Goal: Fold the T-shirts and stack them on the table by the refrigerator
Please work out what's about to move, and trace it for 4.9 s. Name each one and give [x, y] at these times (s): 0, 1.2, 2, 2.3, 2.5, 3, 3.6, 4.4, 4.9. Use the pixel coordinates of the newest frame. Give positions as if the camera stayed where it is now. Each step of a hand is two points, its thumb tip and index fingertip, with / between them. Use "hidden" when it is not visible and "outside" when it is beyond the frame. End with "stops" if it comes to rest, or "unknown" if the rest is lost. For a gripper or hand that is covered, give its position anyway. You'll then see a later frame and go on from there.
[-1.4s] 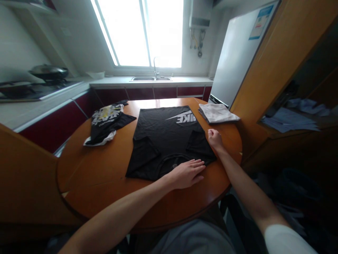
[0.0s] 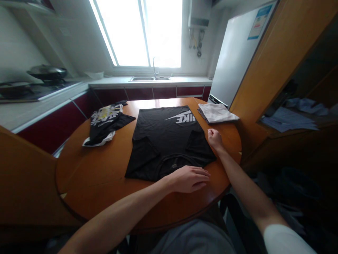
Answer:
left hand: [206, 185]/[212, 184] [205, 179]/[212, 175] [205, 182]/[210, 181] [204, 176]/[209, 169] [202, 177]/[205, 165] [203, 179]/[207, 171] [203, 178]/[207, 173] [203, 179]/[208, 179] [203, 179]/[208, 178]

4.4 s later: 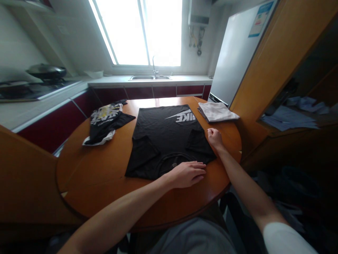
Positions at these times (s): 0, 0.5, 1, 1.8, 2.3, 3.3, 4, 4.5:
left hand: [203, 178]/[208, 177] [203, 178]/[208, 177] [203, 178]/[209, 178] [203, 179]/[209, 178] [204, 179]/[209, 179] [195, 168]/[202, 163] [135, 186]/[140, 180] [130, 176]/[146, 167]
right hand: [209, 130]/[206, 131] [209, 130]/[206, 132] [209, 130]/[206, 132] [209, 130]/[206, 132] [209, 130]/[206, 133] [209, 130]/[206, 129] [212, 164]/[207, 161] [213, 158]/[204, 158]

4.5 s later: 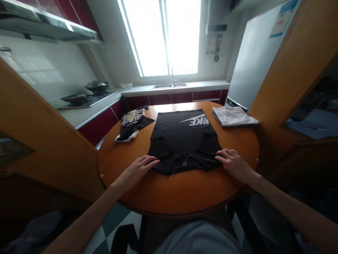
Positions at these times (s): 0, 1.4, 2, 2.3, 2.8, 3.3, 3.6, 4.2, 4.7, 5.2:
black Nike T-shirt: [183, 138] [182, 153] [183, 147] [183, 145] [182, 141] stops
left hand: [147, 168]/[160, 162] [140, 171]/[142, 170] [149, 155]/[149, 154] [149, 147]/[148, 145] [150, 143]/[149, 142] [151, 143]/[150, 143] [150, 142]/[149, 142] [169, 150]/[169, 143] stops
right hand: [224, 162]/[214, 160] [223, 152]/[222, 154] [212, 143]/[212, 143] [213, 135]/[213, 135] [207, 133]/[208, 134] [208, 133]/[208, 133] [209, 132]/[209, 133] [195, 143]/[196, 137] [197, 143]/[199, 137] [203, 139]/[204, 135]

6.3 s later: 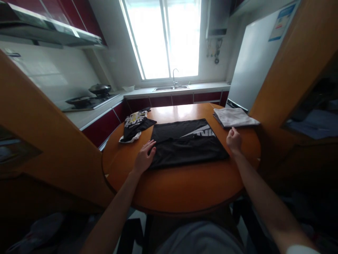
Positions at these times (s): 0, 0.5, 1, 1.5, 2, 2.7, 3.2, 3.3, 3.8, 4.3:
black Nike T-shirt: [184, 143] [184, 143] [184, 143] [185, 143] [185, 143] [184, 157] [185, 152] stops
left hand: [156, 148]/[157, 142] [163, 157]/[163, 150] [152, 169]/[154, 161] [146, 168]/[155, 166] [148, 168]/[152, 166] [130, 178]/[136, 175] [151, 143]/[150, 143] [152, 143]/[151, 143] [152, 142]/[152, 142] [178, 141]/[178, 135]
right hand: [231, 131]/[231, 128] [209, 142]/[207, 136] [218, 153]/[215, 149] [224, 158]/[218, 157] [225, 154]/[220, 153] [241, 154]/[237, 153] [212, 133]/[211, 131] [211, 133]/[211, 132] [209, 133]/[209, 132] [195, 134]/[195, 129]

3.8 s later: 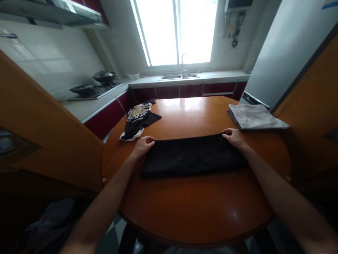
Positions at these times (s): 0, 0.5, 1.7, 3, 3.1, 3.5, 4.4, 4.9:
left hand: [156, 142]/[155, 142] [186, 144]/[186, 136] [161, 141]/[160, 141] [194, 149]/[194, 141] [194, 149]/[194, 141] [201, 156]/[200, 143] [191, 150]/[189, 141] [197, 153]/[196, 143]
right hand: [222, 135]/[222, 133] [206, 136]/[206, 130] [215, 137]/[218, 132] [207, 139]/[211, 132] [210, 139]/[214, 132] [212, 138]/[214, 131] [207, 141]/[210, 133] [228, 138]/[230, 140]

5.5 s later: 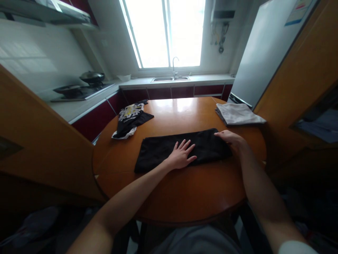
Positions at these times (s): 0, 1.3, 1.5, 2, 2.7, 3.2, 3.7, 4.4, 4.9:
black Nike T-shirt: [183, 149] [171, 150] [171, 149] [162, 149] [158, 153] [160, 152] [163, 153] stops
left hand: [196, 157]/[195, 145] [188, 140]/[188, 136] [186, 141]/[186, 134] [159, 139]/[157, 128] [144, 153]/[145, 142] [143, 152]/[145, 142] [159, 149]/[157, 140] [160, 149]/[158, 140] unknown
right hand: [213, 135]/[217, 139] [197, 127]/[192, 133] [201, 126]/[195, 132] [181, 163]/[170, 148] [185, 167]/[168, 161] [182, 168]/[168, 163] [171, 183]/[161, 168] [167, 143]/[170, 133] [176, 135]/[181, 130]

